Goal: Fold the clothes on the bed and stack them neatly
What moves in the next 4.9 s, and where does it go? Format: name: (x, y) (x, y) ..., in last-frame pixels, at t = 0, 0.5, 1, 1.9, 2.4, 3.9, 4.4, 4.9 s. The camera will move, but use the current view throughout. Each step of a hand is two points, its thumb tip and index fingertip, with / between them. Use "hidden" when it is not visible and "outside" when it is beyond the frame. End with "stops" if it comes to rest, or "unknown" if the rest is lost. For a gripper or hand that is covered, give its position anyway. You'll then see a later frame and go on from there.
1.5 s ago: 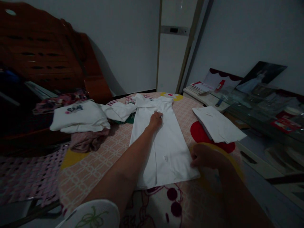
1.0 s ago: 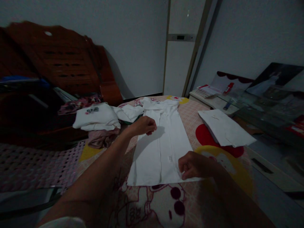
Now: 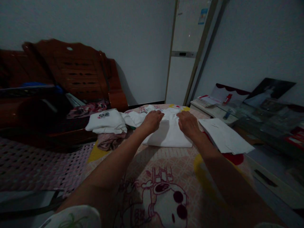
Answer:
white T-shirt: (168, 130) (166, 125) (170, 150) (170, 162) stops
left hand: (159, 121)/(164, 118) (160, 141)/(160, 141) (160, 185)/(164, 191) (152, 123)/(151, 126) (152, 125)/(151, 126) (140, 127)/(145, 126) (149, 121)/(148, 124) (148, 121)/(149, 120)
right hand: (180, 120)/(177, 119) (178, 144)/(175, 144) (193, 194)/(185, 196) (187, 125)/(186, 129) (183, 126)/(185, 126) (168, 134)/(165, 130) (166, 141)/(166, 138) (169, 142)/(176, 142)

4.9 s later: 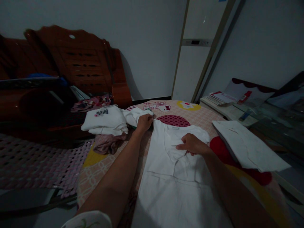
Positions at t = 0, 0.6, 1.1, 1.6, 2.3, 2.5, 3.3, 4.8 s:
left hand: (152, 120)/(153, 119) (153, 121)/(154, 119) (160, 126)/(161, 123) (175, 137)/(181, 133) (178, 132)/(175, 132) (179, 134)/(178, 133) (176, 135)/(179, 136) (168, 137)/(172, 134)
right hand: (176, 147)/(185, 148) (181, 139)/(181, 141) (184, 141)/(183, 141) (183, 134)/(182, 136) (183, 156)/(180, 157) (182, 161)/(179, 161) (178, 164)/(176, 165) (191, 142)/(188, 141)

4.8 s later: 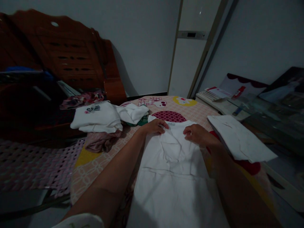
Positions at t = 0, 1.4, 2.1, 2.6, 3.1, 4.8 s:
left hand: (164, 133)/(168, 130) (178, 143)/(183, 136) (174, 139)/(180, 132) (173, 135)/(172, 134) (169, 135)/(167, 135) (167, 134)/(167, 134)
right hand: (186, 137)/(183, 136) (205, 140)/(205, 136) (199, 118)/(197, 120) (198, 128)/(194, 127) (191, 120)/(192, 122) (188, 116)/(190, 120)

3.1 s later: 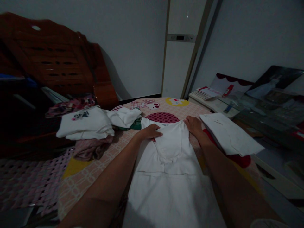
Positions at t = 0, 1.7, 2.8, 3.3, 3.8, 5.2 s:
white T-shirt: (168, 170) (169, 169) (168, 170) (168, 171) (168, 172) (168, 178)
left hand: (162, 136)/(162, 136) (161, 135)/(161, 136) (157, 133)/(156, 130) (154, 135)/(153, 132) (152, 135)/(149, 133) (160, 189)/(161, 176)
right hand: (185, 120)/(185, 122) (182, 117)/(183, 120) (178, 130)/(178, 123) (176, 136)/(174, 136) (170, 163)/(173, 160) (186, 190)/(189, 179)

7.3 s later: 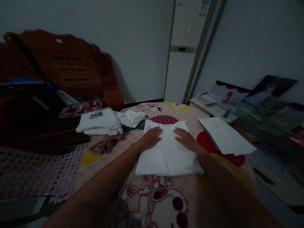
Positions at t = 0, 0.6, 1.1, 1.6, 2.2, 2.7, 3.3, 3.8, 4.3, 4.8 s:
white T-shirt: (168, 148) (168, 146) (168, 147) (168, 148) (167, 148) (167, 147) (167, 146) (168, 158) stops
left hand: (160, 138)/(162, 130) (146, 157)/(146, 146) (145, 177)/(152, 157) (144, 171)/(149, 164) (146, 131)/(145, 129) (152, 126)/(149, 123) (149, 125)/(148, 119) (144, 140)/(143, 142) (146, 138)/(147, 137) (147, 140)/(148, 136)
right hand: (176, 138)/(173, 132) (194, 158)/(192, 148) (202, 169)/(193, 155) (199, 172)/(191, 163) (194, 139)/(192, 137) (183, 128)/(182, 124) (188, 126)/(187, 125) (198, 150)/(194, 147) (193, 145)/(192, 144) (190, 144)/(190, 140)

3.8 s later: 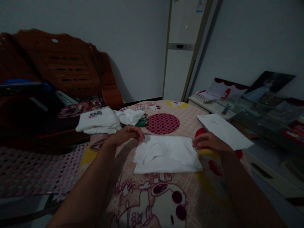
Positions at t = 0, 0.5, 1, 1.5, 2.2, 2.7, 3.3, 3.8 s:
left hand: (143, 137)/(143, 139) (145, 136)/(146, 135) (147, 138)/(147, 134) unknown
right hand: (196, 146)/(193, 144) (192, 141)/(191, 141) (189, 140)/(189, 137) (191, 137)/(189, 136) (189, 135)/(187, 134) (179, 143)/(174, 136) (178, 145)/(174, 135) (171, 137)/(170, 137)

